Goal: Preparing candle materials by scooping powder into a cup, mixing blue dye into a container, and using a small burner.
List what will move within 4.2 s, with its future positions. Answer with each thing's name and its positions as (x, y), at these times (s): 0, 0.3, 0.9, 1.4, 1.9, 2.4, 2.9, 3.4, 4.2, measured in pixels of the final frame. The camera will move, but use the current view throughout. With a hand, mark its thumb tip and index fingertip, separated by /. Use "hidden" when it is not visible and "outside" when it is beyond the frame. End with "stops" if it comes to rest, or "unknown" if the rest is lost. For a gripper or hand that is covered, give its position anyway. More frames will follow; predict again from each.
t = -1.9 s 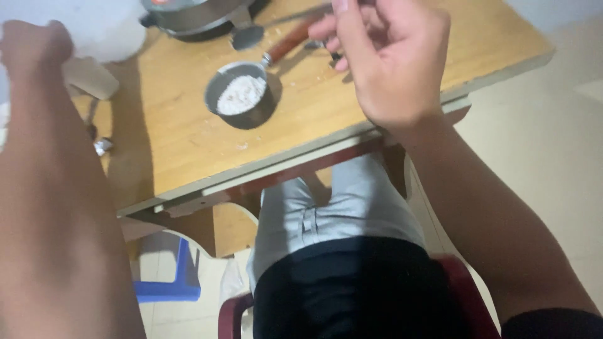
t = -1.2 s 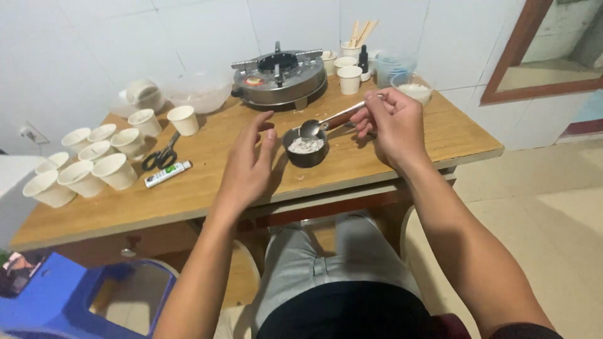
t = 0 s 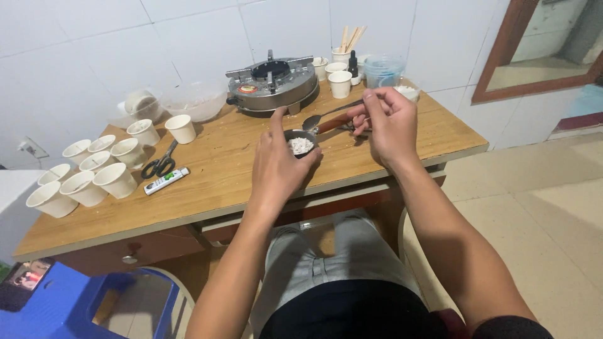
small black saucepan with wooden handle: (301, 146) (294, 140) (301, 209) (307, 248) (306, 253) (309, 256) stops
metal spoon: (334, 111) (333, 105) (364, 82) (358, 103) (340, 115) (362, 120) (388, 109) (396, 118) (389, 101)
left hand: (318, 155)/(283, 108) (314, 147)/(271, 98) (321, 229)/(283, 170) (321, 265)/(295, 222) (318, 269)/(291, 226) (321, 272)/(290, 224) stops
right hand: (369, 90)/(361, 97) (372, 90)/(364, 94) (397, 70)/(387, 74) (377, 90)/(369, 104) (359, 105)/(353, 125) (387, 111)/(381, 119) (409, 108)/(409, 121) (423, 119)/(424, 134) (412, 96)/(409, 111)

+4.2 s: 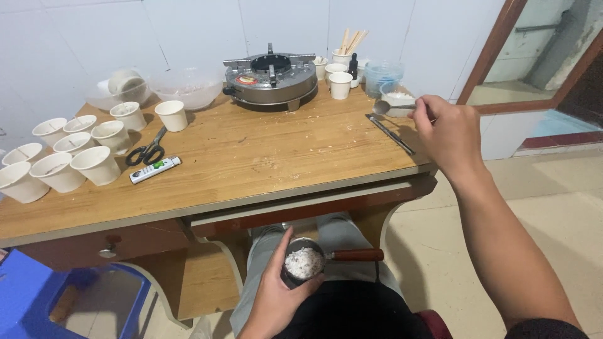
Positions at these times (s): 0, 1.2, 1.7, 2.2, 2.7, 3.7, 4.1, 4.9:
metal spoon: (399, 106) (375, 93) (374, 96) (364, 116) (378, 118) (368, 115) (328, 142) (347, 138)
right hand: (423, 103)/(418, 118) (385, 101)/(394, 107) (389, 105)/(394, 111) (384, 117)/(396, 130) (398, 121)/(408, 137) (382, 126)/(381, 131) (347, 151)/(348, 163) (368, 155)/(367, 148)

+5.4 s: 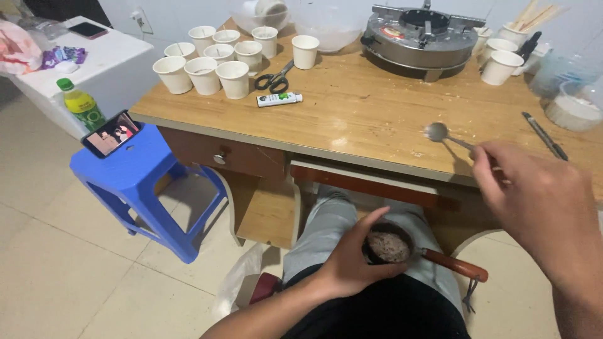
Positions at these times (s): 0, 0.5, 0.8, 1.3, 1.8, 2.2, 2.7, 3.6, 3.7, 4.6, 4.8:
small black saucepan with wooden handle: (388, 246) (383, 237) (384, 234) (399, 212) (410, 200) (403, 200) (398, 202) stops
metal spoon: (458, 141) (547, 144) (463, 137) (470, 138) (529, 126) (545, 127) (479, 126) (532, 104) (514, 110) (471, 144) (507, 125)
left hand: (400, 267)/(389, 209) (397, 261)/(381, 205) (397, 257)/(379, 199) (410, 234)/(373, 204) (432, 219)/(388, 184) (422, 221)/(373, 168) (413, 220)/(364, 173) (421, 222)/(389, 180) (422, 221)/(390, 180) (428, 219)/(380, 176) (430, 221)/(381, 175)
right hand: (486, 154)/(489, 164) (577, 149)/(581, 170) (474, 155)/(471, 147) (486, 155)/(473, 141) (548, 130)/(548, 129) (569, 141)/(565, 135) (513, 152)/(509, 141) (567, 105)/(563, 101) (542, 119)/(542, 113) (509, 167)/(495, 156) (542, 138)/(532, 127)

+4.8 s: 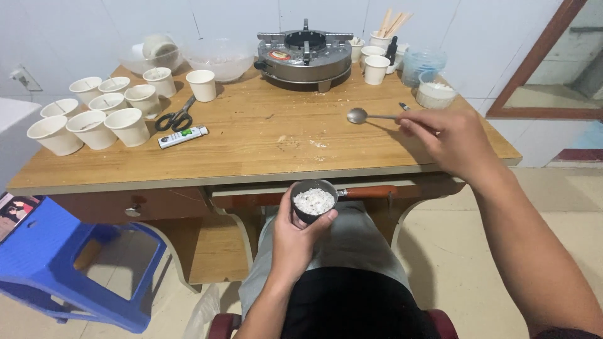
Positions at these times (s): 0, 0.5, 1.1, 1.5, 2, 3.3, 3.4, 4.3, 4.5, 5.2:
metal spoon: (379, 117) (361, 140) (358, 122) (349, 149) (368, 131) (362, 114) (353, 119) (358, 122) (393, 84) (365, 107)
left hand: (342, 213)/(299, 183) (332, 212)/(300, 180) (342, 212)/(299, 183) (343, 213)/(300, 182) (335, 211)/(308, 180) (341, 211)/(301, 179) (338, 209)/(297, 180) (322, 206)/(298, 180) (331, 210)/(293, 180) (333, 210)/(296, 180)
right hand: (405, 122)/(396, 115) (395, 154)/(387, 145) (389, 122)/(383, 113) (382, 151)/(372, 139) (396, 133)/(390, 133) (391, 118)/(385, 110) (380, 122)/(372, 114) (389, 133)/(382, 125) (406, 83)/(400, 79) (392, 115)/(383, 108)

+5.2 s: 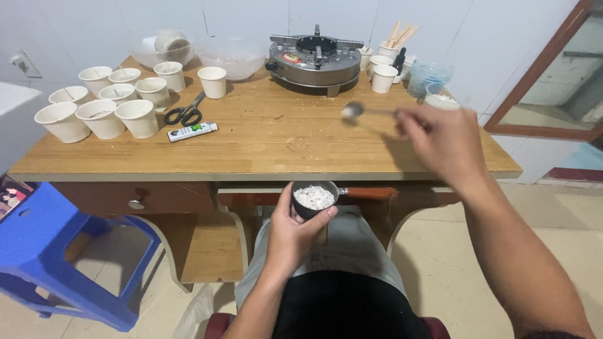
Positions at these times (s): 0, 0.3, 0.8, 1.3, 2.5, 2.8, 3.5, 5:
metal spoon: (375, 112) (374, 100) (349, 143) (365, 99) (337, 122) (341, 170) (370, 128) (331, 95)
left hand: (340, 211)/(302, 181) (340, 211)/(302, 182) (338, 207)/(300, 179) (338, 210)/(300, 181) (338, 209)/(299, 182) (332, 206)/(295, 178) (327, 207)/(303, 182) (350, 215)/(312, 185)
right hand: (401, 122)/(393, 114) (392, 103)/(386, 97) (385, 149)/(374, 141) (384, 100)/(377, 95) (365, 125)/(359, 115) (380, 170)/(367, 161) (407, 141)/(397, 134) (346, 111)/(339, 102)

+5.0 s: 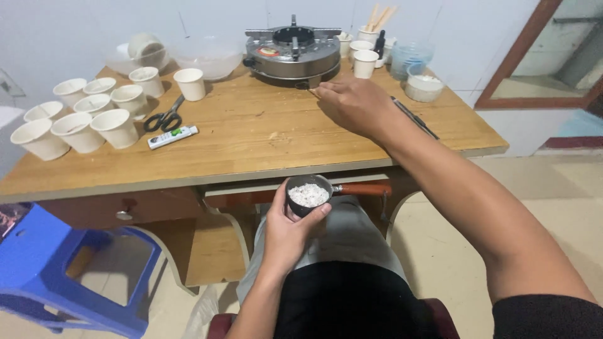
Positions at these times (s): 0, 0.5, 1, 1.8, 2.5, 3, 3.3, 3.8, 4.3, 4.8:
metal spoon: (311, 87) (323, 80) (321, 86) (323, 82) (322, 79) (319, 86) (322, 85) (338, 80) (338, 85) (340, 74)
right hand: (328, 101)/(320, 93) (335, 94)/(331, 91) (333, 99)/(335, 97) (338, 96)/(343, 104) (342, 94)/(332, 85) (336, 100)/(337, 102) (340, 96)/(350, 101) (352, 83)/(357, 97) (353, 88)/(360, 107) (357, 79)/(361, 98)

